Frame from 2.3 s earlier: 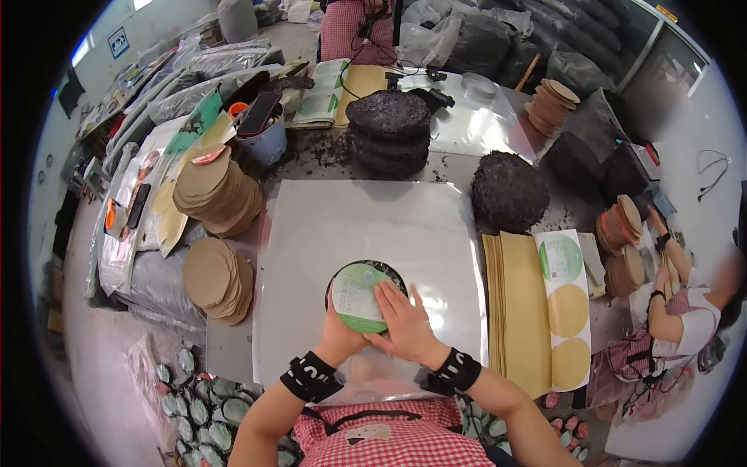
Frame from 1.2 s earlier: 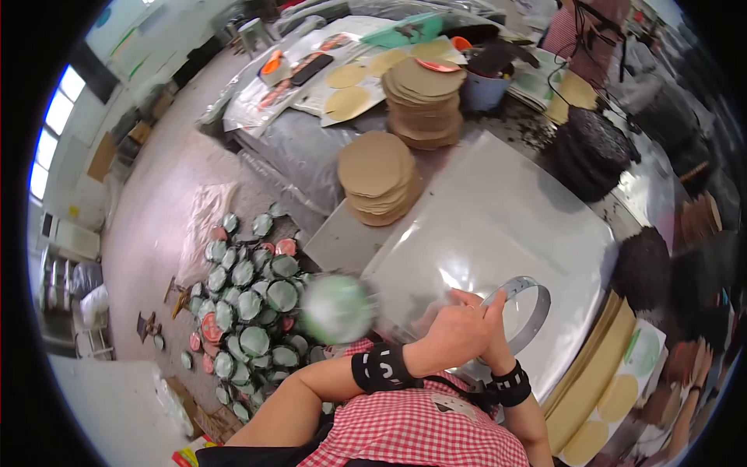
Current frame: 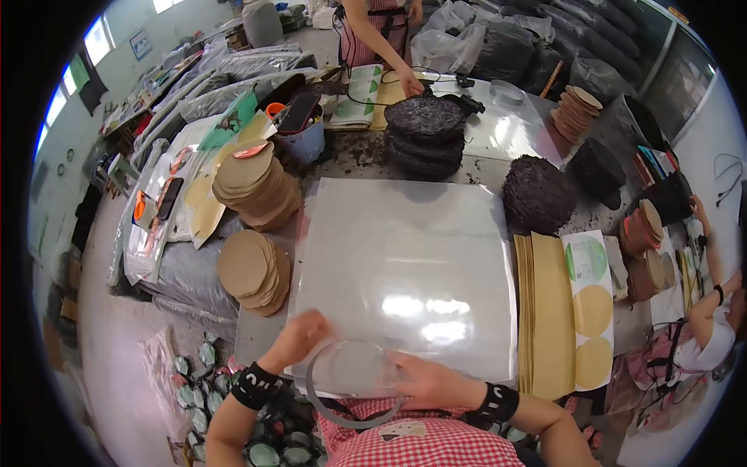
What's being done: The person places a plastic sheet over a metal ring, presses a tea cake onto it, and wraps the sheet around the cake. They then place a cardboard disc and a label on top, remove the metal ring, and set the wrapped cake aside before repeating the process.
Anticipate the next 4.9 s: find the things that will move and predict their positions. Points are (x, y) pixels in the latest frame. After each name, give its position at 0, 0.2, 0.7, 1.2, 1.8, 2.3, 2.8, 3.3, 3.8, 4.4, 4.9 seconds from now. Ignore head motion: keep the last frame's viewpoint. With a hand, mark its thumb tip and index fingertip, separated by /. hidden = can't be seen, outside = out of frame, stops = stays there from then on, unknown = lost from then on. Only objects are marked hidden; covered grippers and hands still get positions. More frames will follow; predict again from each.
metal ring: (355, 383) (403, 299) (407, 280) stops
brown cardboard disc: (245, 264) (245, 264) (247, 261) (245, 260) (244, 259) (246, 259) (397, 280) hidden hidden hidden hidden
dark round tea cake: (540, 191) (540, 191) (540, 191) (539, 191) (548, 183) (564, 175) (426, 255) (404, 277) stops
dark round tea cake: hidden hidden hidden hidden (546, 184) (546, 184) (546, 184) (546, 184) (552, 183) (559, 179) (448, 220)
left hand: (327, 344)/(325, 344) (338, 359)/(333, 355) (262, 287)/(253, 273) (257, 280)/(256, 277) (256, 280)/(256, 275) (265, 283)/(267, 277) (395, 308)/(400, 294) (400, 294)/(392, 269) (357, 302)/(357, 292) (366, 308)/(366, 300) (447, 261)/(428, 228)
right hand: (404, 403)/(396, 385) (418, 348)/(422, 328) (464, 407)/(458, 398) (530, 207)/(537, 207) (563, 193)/(558, 193) (581, 189)/(579, 189) (483, 239)/(470, 237) (446, 256)/(453, 235) (548, 185)/(548, 189) (568, 184)/(564, 183) (474, 233)/(469, 233)

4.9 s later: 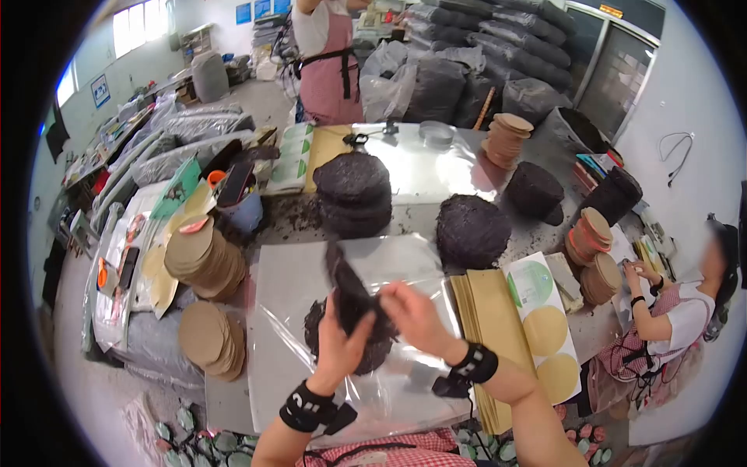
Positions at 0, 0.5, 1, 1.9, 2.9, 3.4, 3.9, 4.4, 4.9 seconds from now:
clear plastic sheet: (356, 333) (356, 333) (356, 333) (356, 333) (351, 339) (346, 298) (348, 311) (353, 331) (345, 333)
dark round tea cake: (351, 292) (332, 318) (344, 330) (348, 336) (347, 334) (348, 335) (353, 338) (356, 338) (348, 338)
thin dark tea cake layer: hidden (442, 214) (430, 188) (416, 202) stops
left hand: (370, 321)/(351, 291) (300, 310)/(300, 296) (321, 338)/(297, 308) (335, 353)/(340, 309) (340, 389)/(317, 357) (349, 352)/(325, 325) (355, 343)/(343, 323) (346, 342)/(338, 321) (361, 359)/(352, 325)
right hand: (390, 293)/(388, 292) (434, 263)/(434, 252) (374, 326)/(388, 288) (361, 345)/(355, 312) (402, 387)/(407, 357) (350, 335)/(349, 309) (381, 309)/(382, 289) (341, 336)/(341, 329) (357, 348)/(357, 344)

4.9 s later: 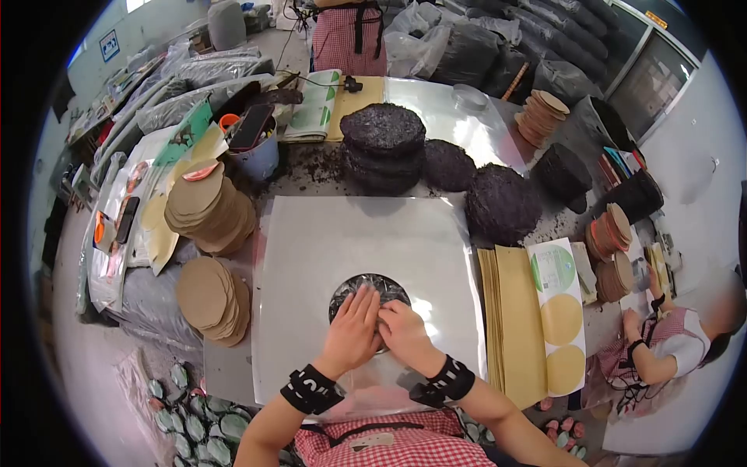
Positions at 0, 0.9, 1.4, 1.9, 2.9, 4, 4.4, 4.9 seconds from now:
metal ring: (369, 311) (369, 311) (369, 311) (369, 311) (399, 325) (360, 360) hidden hidden
clear plastic sheet: (369, 304) (380, 312) (380, 310) (373, 306) (339, 329) hidden hidden hidden
dark round tea cake: (369, 308) (376, 312) (376, 311) (373, 309) (338, 330) hidden hidden hidden
round green label: (553, 269) (559, 269) (344, 351) (378, 311) (334, 331) hidden hidden hidden
white label backing sheet: (561, 318) (576, 321) (532, 307) (532, 307) (532, 307) (532, 307) (532, 307) hidden
left hand: (380, 332)/(376, 294) (386, 334)/(380, 297) (387, 333)/(383, 296) (384, 335)/(386, 309) (365, 369)/(354, 332) (300, 192)/(301, 189) (304, 139)/(289, 133) (308, 138)/(298, 133)
right hand: (379, 320)/(379, 315) (544, 275)/(546, 274) (361, 374)/(354, 350) (374, 330)/(376, 296) (365, 321)/(371, 288) (385, 296)/(383, 288) (398, 237)/(394, 229) (315, 148)/(312, 128)

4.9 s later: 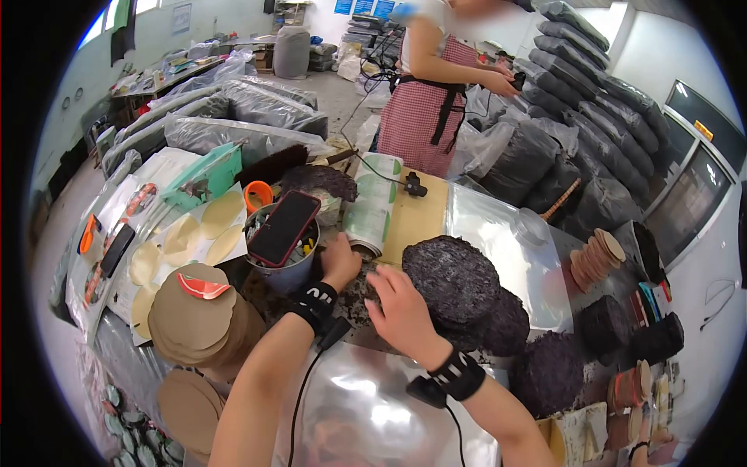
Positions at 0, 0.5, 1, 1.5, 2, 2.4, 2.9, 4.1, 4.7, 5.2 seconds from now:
yellow-backed green label sheets: (373, 201) (375, 194) (381, 190) (377, 200) (384, 194) (382, 188) (379, 197) (403, 193) (436, 162) (572, 274)
left hand: (353, 254)/(342, 241) (351, 229)/(353, 227) (365, 232)/(366, 227) (364, 248)/(362, 244) (369, 218)/(376, 220) (372, 228)/(367, 227) (357, 232)/(355, 227) (372, 262)/(377, 239) (370, 263)/(375, 239) (484, 267)/(460, 100)
right hand: (371, 304)/(373, 277) (361, 253)/(373, 224) (367, 231)/(377, 212) (392, 228)/(396, 223) (375, 230)/(382, 217) (372, 241)/(384, 209) (376, 237)/(375, 209) (409, 217)/(411, 216) (480, 168)/(477, 161) (689, 380)/(693, 358)

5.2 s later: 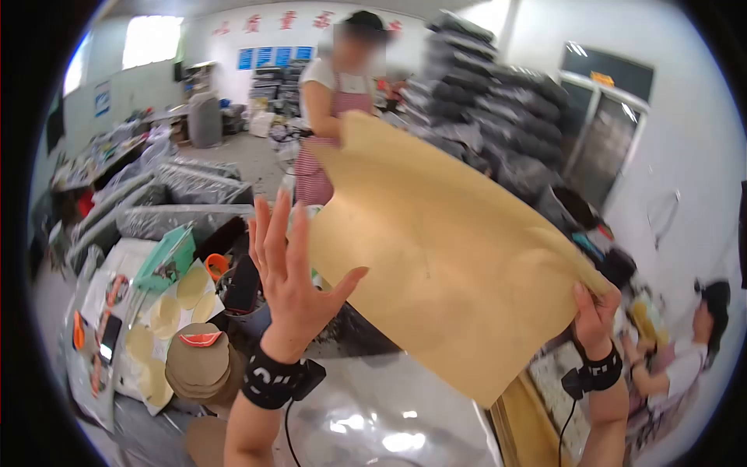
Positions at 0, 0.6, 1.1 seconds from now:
white label backing sheet: hidden (560, 457) outside
yellow-backed green label sheets: (449, 251) (566, 350) (525, 436)
left hand: (348, 260)/(298, 209) (517, 375)/(512, 369) (495, 441)/(492, 430)
right hand: (574, 289)/(568, 272) (610, 402)/(611, 395) (547, 458)/(565, 437)

